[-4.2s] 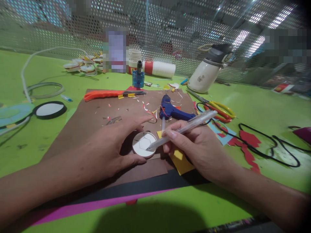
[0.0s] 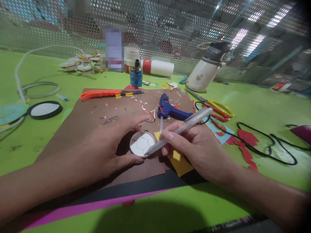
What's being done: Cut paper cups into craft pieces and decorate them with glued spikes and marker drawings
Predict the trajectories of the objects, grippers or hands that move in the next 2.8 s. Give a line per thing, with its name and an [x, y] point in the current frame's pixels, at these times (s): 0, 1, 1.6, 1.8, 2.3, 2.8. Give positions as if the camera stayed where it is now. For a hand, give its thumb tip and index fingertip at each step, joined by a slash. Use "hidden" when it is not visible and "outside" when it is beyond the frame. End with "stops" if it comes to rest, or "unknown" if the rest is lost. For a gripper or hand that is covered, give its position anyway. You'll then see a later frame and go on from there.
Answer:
right hand: [159, 132]/[166, 154] [161, 131]/[166, 148] [162, 131]/[166, 149] stops

